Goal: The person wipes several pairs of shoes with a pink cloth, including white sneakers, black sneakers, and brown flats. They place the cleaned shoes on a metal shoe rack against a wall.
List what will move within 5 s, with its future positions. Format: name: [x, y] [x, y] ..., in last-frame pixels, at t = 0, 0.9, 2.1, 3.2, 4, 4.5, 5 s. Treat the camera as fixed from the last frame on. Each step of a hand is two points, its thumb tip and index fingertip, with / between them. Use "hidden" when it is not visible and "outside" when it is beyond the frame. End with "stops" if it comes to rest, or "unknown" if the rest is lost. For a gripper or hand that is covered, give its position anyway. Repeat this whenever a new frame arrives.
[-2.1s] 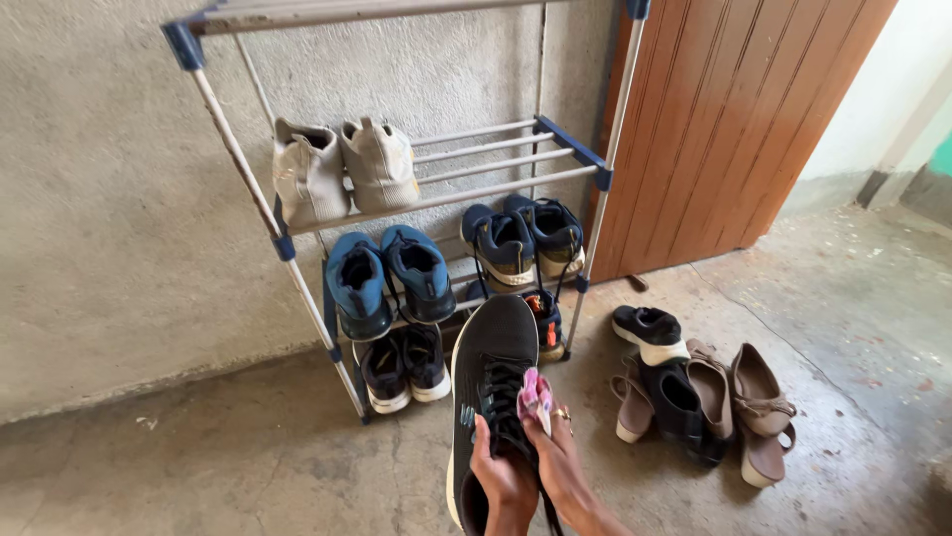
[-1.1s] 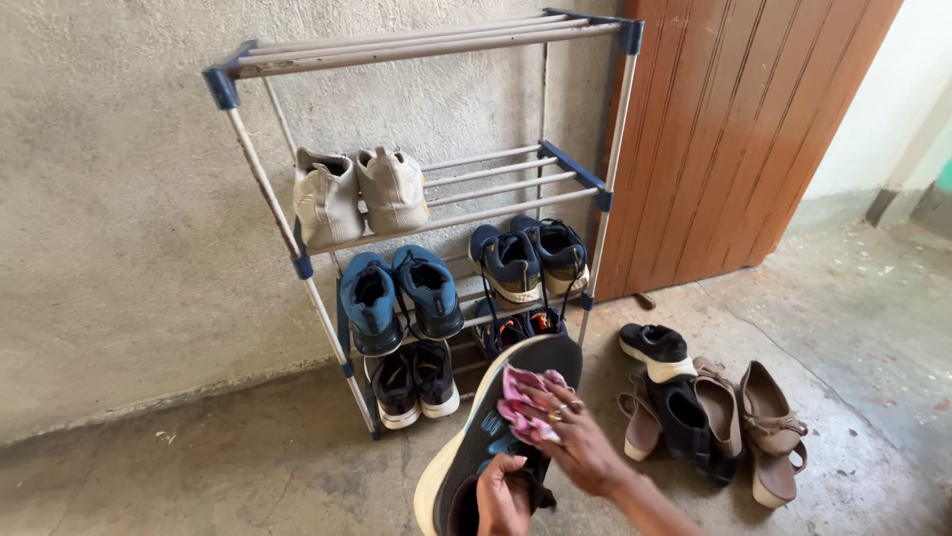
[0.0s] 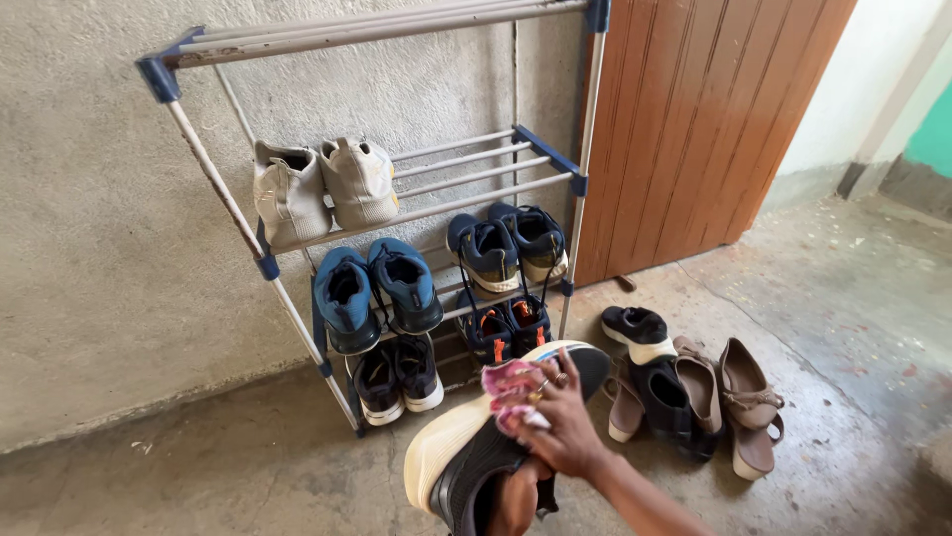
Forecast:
black sneaker with cream sole: [491, 441] [533, 441] [465, 411] [455, 419] [458, 413] [453, 407] [446, 404]
pink cloth: [513, 393] [614, 359] [496, 441] [492, 416] [510, 445] [468, 433] [556, 460]
left hand: [544, 463]/[551, 467] [594, 468]/[572, 436] [426, 423]/[476, 420] [423, 421]/[461, 401] [418, 419]/[462, 412] [418, 425]/[466, 410] [402, 421]/[424, 394]
right hand: [507, 421]/[495, 409] [627, 335]/[612, 347] [505, 438]/[487, 425] [500, 444]/[474, 421] [513, 462]/[494, 442] [470, 472]/[453, 439] [562, 438]/[550, 437]

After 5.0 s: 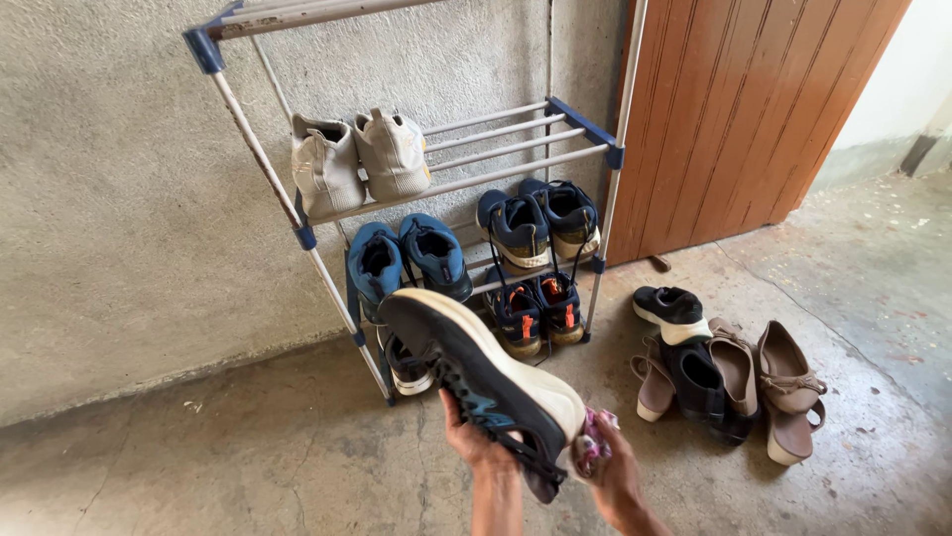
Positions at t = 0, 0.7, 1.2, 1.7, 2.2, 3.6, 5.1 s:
black sneaker with cream sole: [485, 381] [499, 410] [497, 406] [536, 432] [569, 452] [540, 465] [510, 427]
pink cloth: [592, 442] [552, 398] [543, 445] [608, 475] [590, 411] [553, 416] [555, 437]
left hand: [442, 395]/[463, 371] [488, 400]/[516, 390] [466, 410]/[492, 387] [475, 412]/[510, 395] [547, 430]/[551, 438] [531, 431]/[544, 421] [474, 425]/[489, 417]
right hand: [599, 420]/[586, 420] [562, 402]/[557, 391] [563, 476]/[537, 451] [615, 424]/[585, 433] [585, 417]/[584, 396] [547, 444]/[531, 422] [551, 435]/[546, 425]

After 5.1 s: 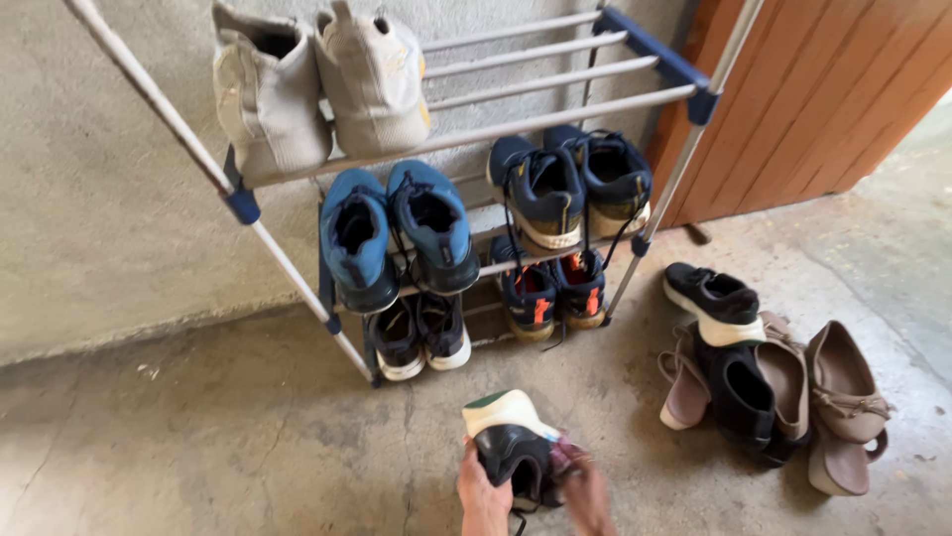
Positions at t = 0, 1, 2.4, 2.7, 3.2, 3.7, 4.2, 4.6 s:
black sneaker with cream sole: [510, 444] [529, 527] hidden outside outside outside stops
pink cloth: [564, 456] [617, 531] [611, 262] [593, 182] [544, 130] [589, 173] [897, 321] [876, 412]
left hand: [465, 435]/[485, 426] [582, 443]/[568, 419] [558, 274]/[516, 199] [495, 294]/[470, 232] [495, 294]/[467, 223] [504, 312]/[499, 246] [631, 409]/[647, 357] [722, 441]/[736, 389]
right hand: [560, 454]/[554, 438] [604, 502]/[572, 412] [610, 213]/[703, 146] [572, 142]/[652, 67] [524, 83]/[609, 1] [583, 144]/[621, 89] [888, 341]/[926, 263] [886, 418]/[878, 396]

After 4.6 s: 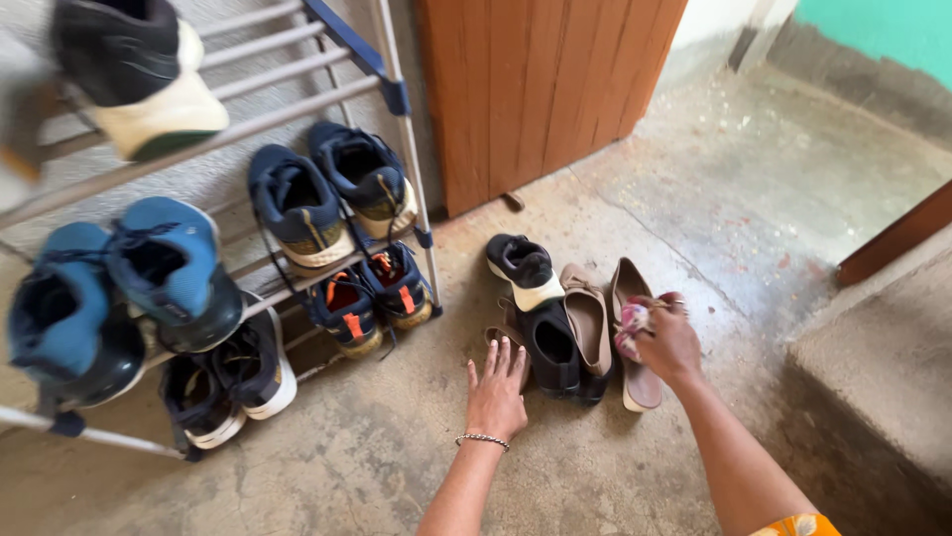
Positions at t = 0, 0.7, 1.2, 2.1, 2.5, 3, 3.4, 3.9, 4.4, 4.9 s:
black sneaker with cream sole: [524, 270] [524, 270] [512, 288] outside outside outside outside outside [207, 457] [121, 519]
pink cloth: [634, 328] [543, 306] [540, 328] [242, 417] outside outside [340, 522] [360, 501] [340, 436] [304, 479]
left hand: [515, 397]/[518, 346] [478, 397]/[474, 355] [473, 372]/[450, 328] [161, 484]/[207, 475] outside outside outside outside [259, 535]/[317, 503] outside/[179, 481]
right hand: [640, 331]/[634, 313] [537, 289]/[537, 237] [530, 319]/[529, 290] [245, 410]/[264, 385] outside outside [373, 510]/[343, 497] outside/[335, 490] [342, 475]/[341, 421] [302, 520]/[276, 483]

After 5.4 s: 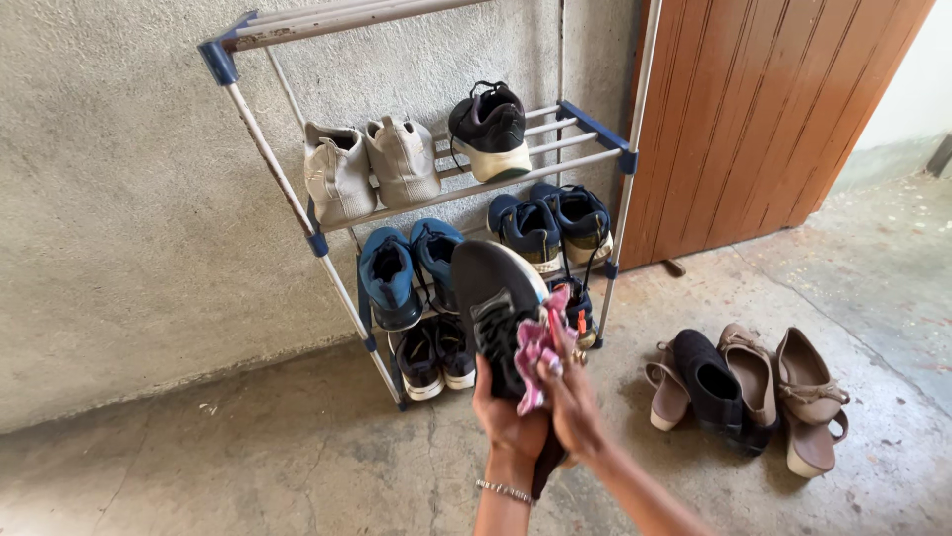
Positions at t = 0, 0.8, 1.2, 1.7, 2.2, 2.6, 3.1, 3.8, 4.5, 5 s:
black sneaker with cream sole: [506, 331] [531, 353] [543, 375] [538, 388] [537, 401] [538, 397] [540, 400] [495, 421] [493, 436] [479, 443]
pink cloth: [543, 345] [565, 358] [603, 298] [605, 291] [584, 347] [555, 358] [530, 394] [550, 384] [542, 388] [505, 433]
left hand: [476, 358]/[516, 331] [485, 372]/[528, 354] [523, 390]/[543, 378] [545, 407]/[557, 402] [510, 388]/[549, 374] [496, 389]/[542, 372] [481, 392]/[540, 374] [545, 429]/[540, 414] [544, 450]/[544, 429] [547, 464]/[531, 423]
right hand: [541, 359]/[539, 329] [557, 387]/[556, 346] [603, 320]/[606, 283] [607, 325]/[595, 295] [593, 369]/[572, 348] [556, 401]/[536, 361] [534, 427]/[511, 403] [567, 409]/[540, 386] [551, 398]/[548, 399] [515, 445]/[498, 434]

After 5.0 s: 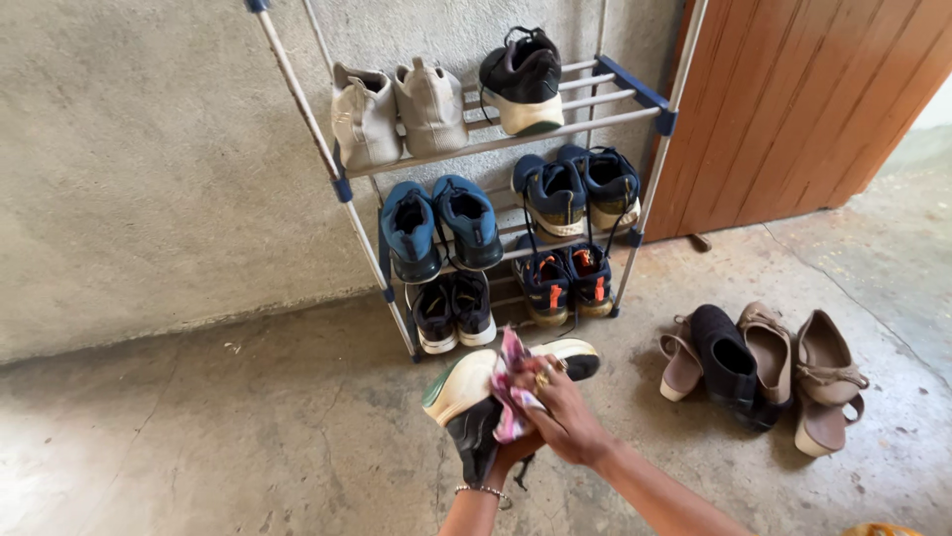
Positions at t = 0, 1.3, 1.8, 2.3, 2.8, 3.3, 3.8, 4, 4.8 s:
black sneaker with cream sole: [488, 396] [500, 395] [500, 393] [524, 389] [513, 368] [517, 337] [510, 393] [512, 399] [503, 390]
pink cloth: [515, 386] [562, 350] [547, 342] [597, 293] [571, 338] [554, 319] [556, 347] [563, 331] [529, 362]
left hand: [553, 422]/[540, 381] [545, 406]/[541, 385] [533, 398]/[546, 398] [524, 396]/[530, 392] [494, 388]/[514, 364] [505, 366]/[523, 353] [563, 397]/[570, 392] [572, 408]/[570, 398] [564, 405]/[560, 395]
right hand: [524, 398]/[508, 387] [562, 353]/[548, 350] [555, 358]/[542, 337] [591, 310]/[582, 284] [560, 354]/[558, 342] [548, 337]/[552, 305] [554, 356]/[536, 345] [567, 347]/[556, 316] [536, 384]/[525, 369]

